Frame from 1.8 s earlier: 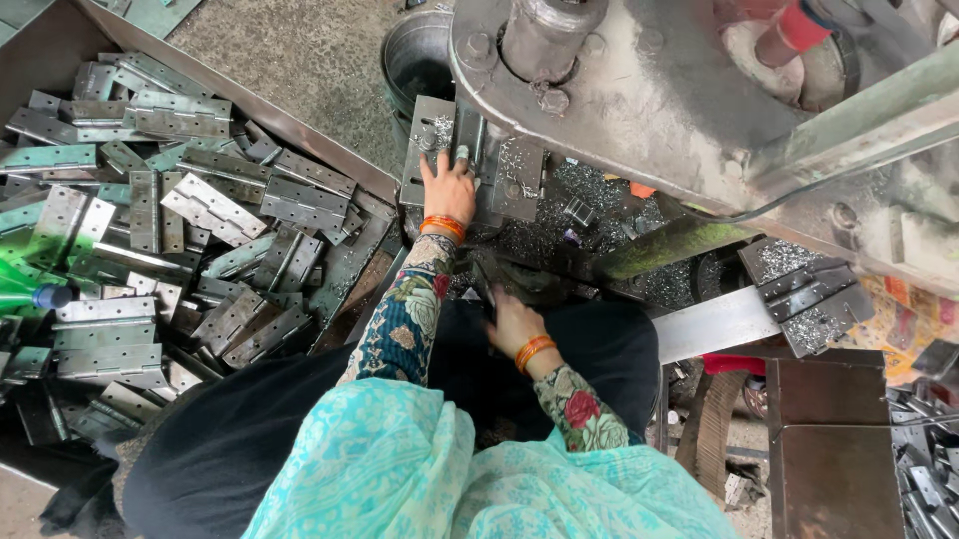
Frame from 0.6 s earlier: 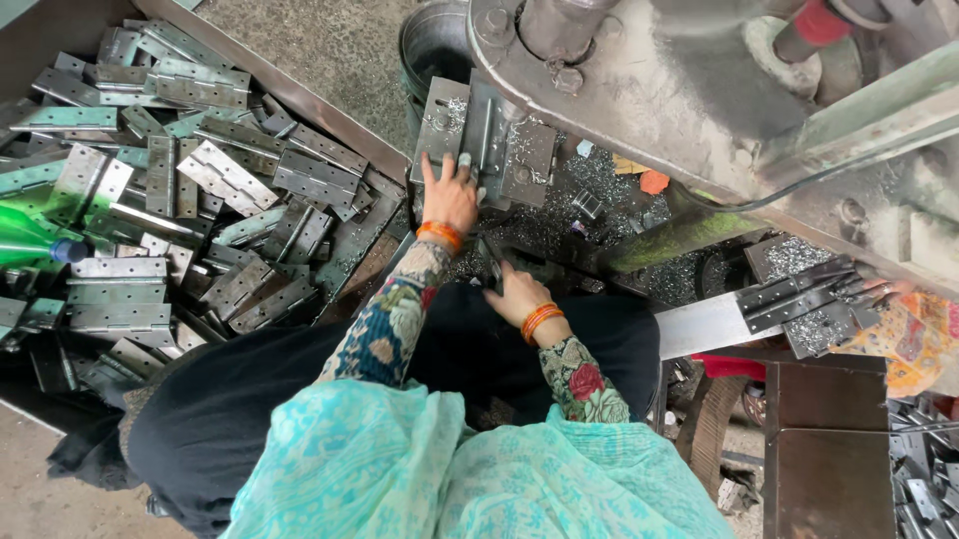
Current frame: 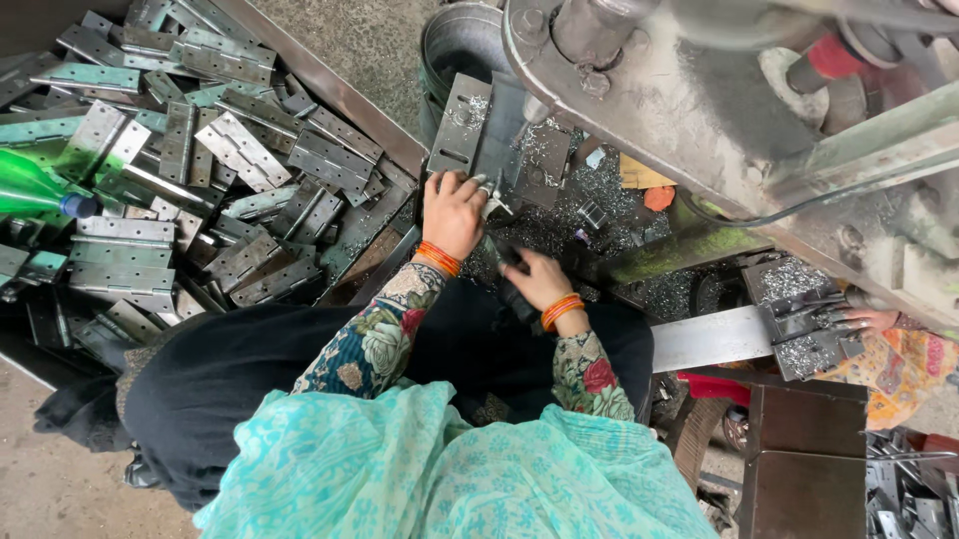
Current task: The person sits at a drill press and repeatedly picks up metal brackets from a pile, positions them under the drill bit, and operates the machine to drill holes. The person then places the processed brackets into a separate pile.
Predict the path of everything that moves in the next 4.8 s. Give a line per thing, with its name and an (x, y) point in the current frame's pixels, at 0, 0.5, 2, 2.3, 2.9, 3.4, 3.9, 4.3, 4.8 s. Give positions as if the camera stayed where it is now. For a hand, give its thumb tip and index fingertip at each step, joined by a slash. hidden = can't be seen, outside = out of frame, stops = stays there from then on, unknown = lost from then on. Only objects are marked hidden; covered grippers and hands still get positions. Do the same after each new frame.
steel hinge: (482, 202) (523, 178) (500, 142) (504, 124) (504, 132) (505, 130) (507, 125) (513, 123) (516, 120)
drill press feed lever: (506, 269) (511, 275) (492, 288) (496, 279) (496, 281) (501, 270) (505, 267) (504, 282) (504, 283)
left hand: (474, 209)/(481, 192) (479, 170)/(458, 136) (489, 184)/(484, 175) (496, 168)/(497, 158) (496, 183)/(491, 171) (497, 181)/(491, 172) (487, 188)/(490, 173) (489, 179)/(492, 169) (490, 179)/(490, 172)
right hand: (502, 267)/(513, 246) (554, 199)/(563, 187) (487, 316)/(506, 283) (490, 301)/(508, 268) (490, 305)/(508, 274) (493, 296)/(510, 265) (497, 290)/(514, 261) (491, 308)/(508, 280) (494, 306)/(511, 276)

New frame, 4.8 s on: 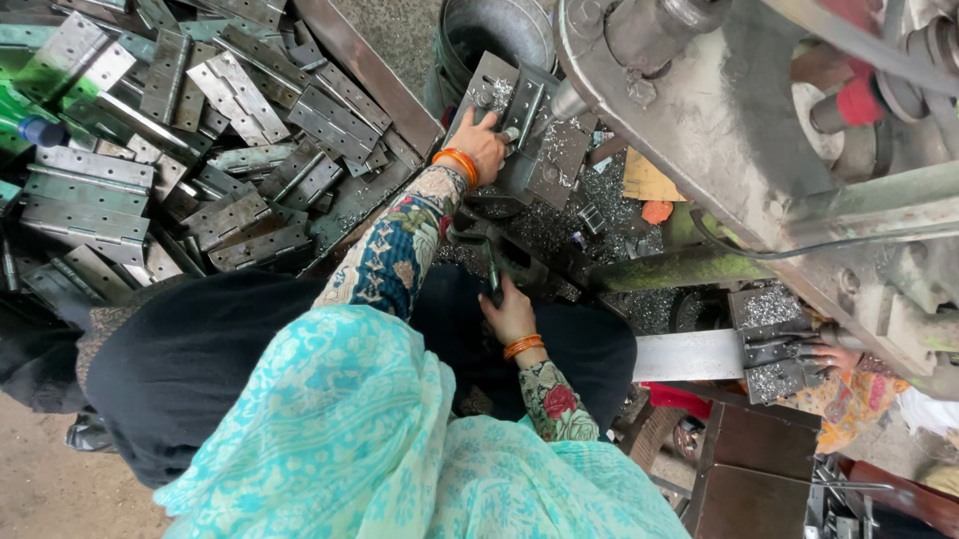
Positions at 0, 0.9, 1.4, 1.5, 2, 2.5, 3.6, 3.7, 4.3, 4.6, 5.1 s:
steel hinge: (529, 111) (523, 105) (525, 100) (529, 90) (528, 99) (528, 99) (528, 99) (528, 99) (528, 99) (528, 99) hidden
steel hinge: (304, 175) (304, 175) (304, 175) (304, 175) (304, 175) (288, 175) (304, 189) (313, 190) (497, 169) (512, 153) (509, 151)
drill press feed lever: (493, 275) (483, 274) (490, 277) (483, 271) (492, 261) stops
left hand: (493, 167)/(493, 160) (487, 162)/(488, 155) (498, 152)/(500, 139) (496, 143)/(498, 130) (376, 154)/(385, 129) (299, 178)/(296, 151) (315, 190)/(330, 162) (319, 185)/(333, 158) (486, 142)/(481, 104) (492, 145)/(500, 118) (473, 194)/(481, 173)
right hand: (480, 297)/(500, 269) (474, 304)/(496, 274) (479, 298)/(501, 269) (475, 299)/(499, 269) (489, 289)/(505, 260) (487, 281)/(506, 250) stops

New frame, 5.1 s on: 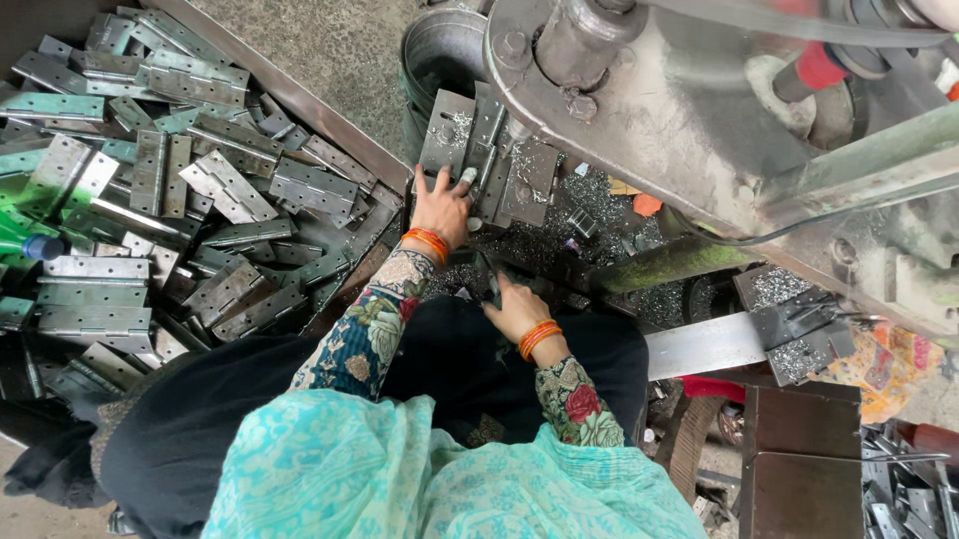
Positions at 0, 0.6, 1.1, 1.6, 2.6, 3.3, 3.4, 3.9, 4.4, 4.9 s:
steel hinge: (482, 177) (479, 157) (489, 152) (486, 132) (479, 163) (480, 224) (493, 208) (480, 191) (478, 170) (480, 151)
left hand: (461, 221)/(465, 199) (471, 194)/(467, 187) (477, 187)/(475, 177) (486, 182)/(478, 173) (472, 215)/(465, 199) (453, 219)/(448, 205) (459, 206)/(453, 194) (469, 219)/(460, 181) (461, 216)/(463, 203) (469, 192)/(466, 181)
right hand: (486, 308)/(504, 272) (489, 298)/(499, 272) (485, 308)/(502, 272) (477, 320)/(493, 288) (483, 305)/(499, 272) (506, 252)/(520, 223) (518, 231)/(531, 205) (489, 236)/(485, 213) (474, 333)/(496, 289) (481, 311)/(498, 275)

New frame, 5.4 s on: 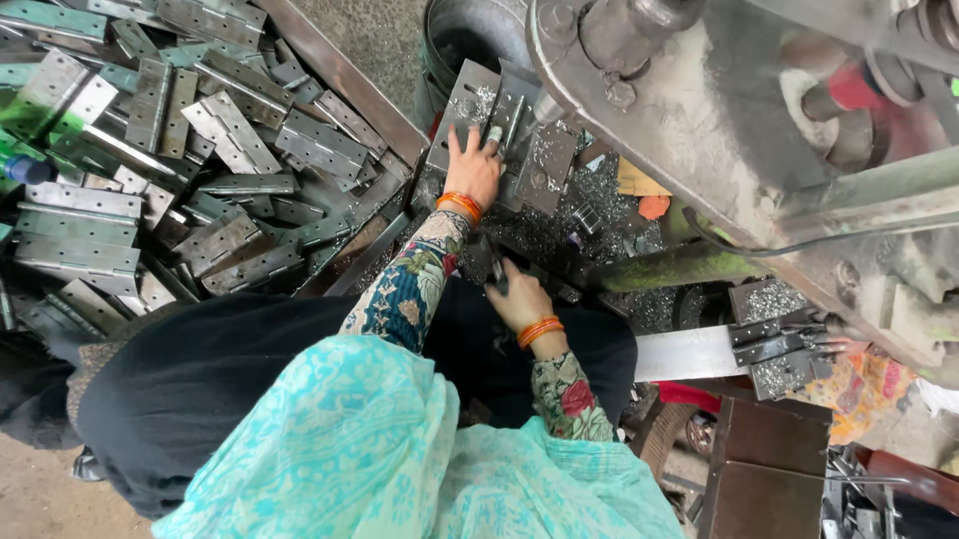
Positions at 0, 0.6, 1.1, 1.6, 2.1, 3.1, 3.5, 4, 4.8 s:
shiny steel hinge: (231, 133) (231, 133) (231, 133) (224, 139) (203, 106) (502, 176) (501, 162) (499, 154) (512, 140)
drill press feed lever: (496, 268) (498, 273) (488, 295) (489, 271) (492, 270) (499, 271) (492, 287) (496, 274) (491, 294)
left hand: (498, 172)/(494, 163) (497, 173)/(494, 158) (499, 174)/(492, 163) (287, 178)/(284, 162) (248, 140)/(245, 113) (498, 221)/(510, 206) (487, 203)/(493, 195) (494, 187)/(485, 182) (497, 188)/(494, 174)
right hand: (487, 297)/(504, 268) (490, 299)/(508, 269) (474, 315)/(498, 283) (487, 296)/(505, 261) (493, 297)/(509, 264) (490, 295)/(507, 267) (480, 313)/(503, 276) (487, 303)/(505, 277) (479, 315)/(503, 280)

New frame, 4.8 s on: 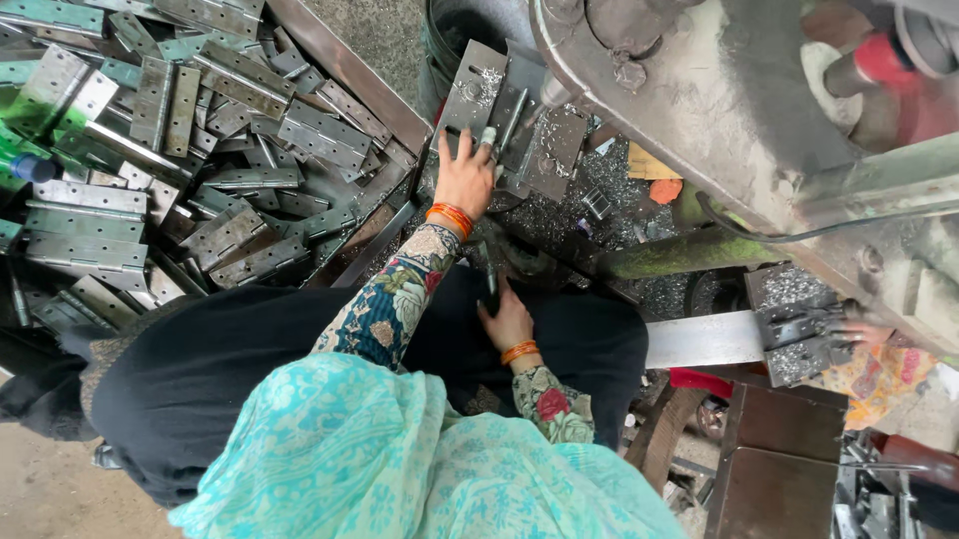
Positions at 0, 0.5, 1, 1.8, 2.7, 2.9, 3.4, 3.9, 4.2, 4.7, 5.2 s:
shiny steel hinge: (509, 123) (512, 108) (515, 116) (509, 96) (495, 200) (523, 175) (495, 155) (498, 145) (503, 138) (506, 130) (509, 105)
drill press feed lever: (490, 281) (495, 267) (496, 275) (493, 262) (499, 268) (499, 268) (499, 268) (484, 285) (498, 261) (491, 281) (488, 278)
left hand: (494, 172)/(492, 159) (498, 157)/(499, 147) (495, 161)/(495, 148) (493, 154)/(490, 142) (464, 190)/(461, 178) (493, 162)/(491, 149) (478, 212)/(475, 179) (479, 191)/(481, 172) (477, 181)/(478, 168) (484, 166)/(486, 154) (496, 156)/(495, 144)
right hand: (477, 303)/(502, 267) (487, 293)/(507, 262) (484, 291)/(504, 258) (484, 288)/(503, 263) (519, 234)/(533, 208) (554, 187)/(564, 174) (488, 216)/(490, 182) (472, 309)/(498, 274) (487, 291)/(514, 254) (479, 298)/(503, 263) (477, 301)/(500, 267)

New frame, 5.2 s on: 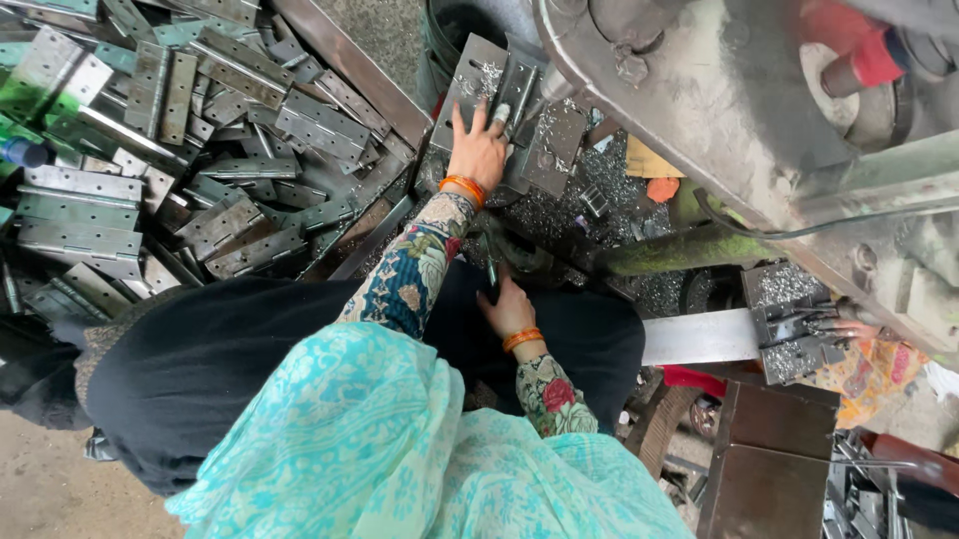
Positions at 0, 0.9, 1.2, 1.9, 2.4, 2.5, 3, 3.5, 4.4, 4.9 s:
grey steel hinge: (324, 126) (324, 126) (324, 126) (310, 121) (325, 154) (326, 160) (327, 145) (503, 189) (498, 152) (505, 146)
drill press feed lever: (491, 274) (487, 277) (490, 271) (497, 254) (497, 257) (497, 258) (494, 251) (505, 265) (499, 256) (486, 285)
left hand: (503, 153)/(502, 141) (501, 149)/(502, 135) (486, 161)/(487, 142) (335, 150)/(343, 133) (348, 177)/(355, 165) (342, 187)/(355, 175) (316, 133)/(295, 117) (504, 155)/(479, 133) (486, 196)/(485, 174) (486, 189)/(486, 173)
right hand: (480, 297)/(504, 263) (479, 302)/(502, 271) (479, 295)/(501, 265) (492, 280)/(508, 243) (493, 282)/(509, 245) (490, 283)/(507, 246) (485, 281)/(503, 244) (522, 208)/(517, 201) (489, 285)/(513, 241) (474, 317)/(498, 282)

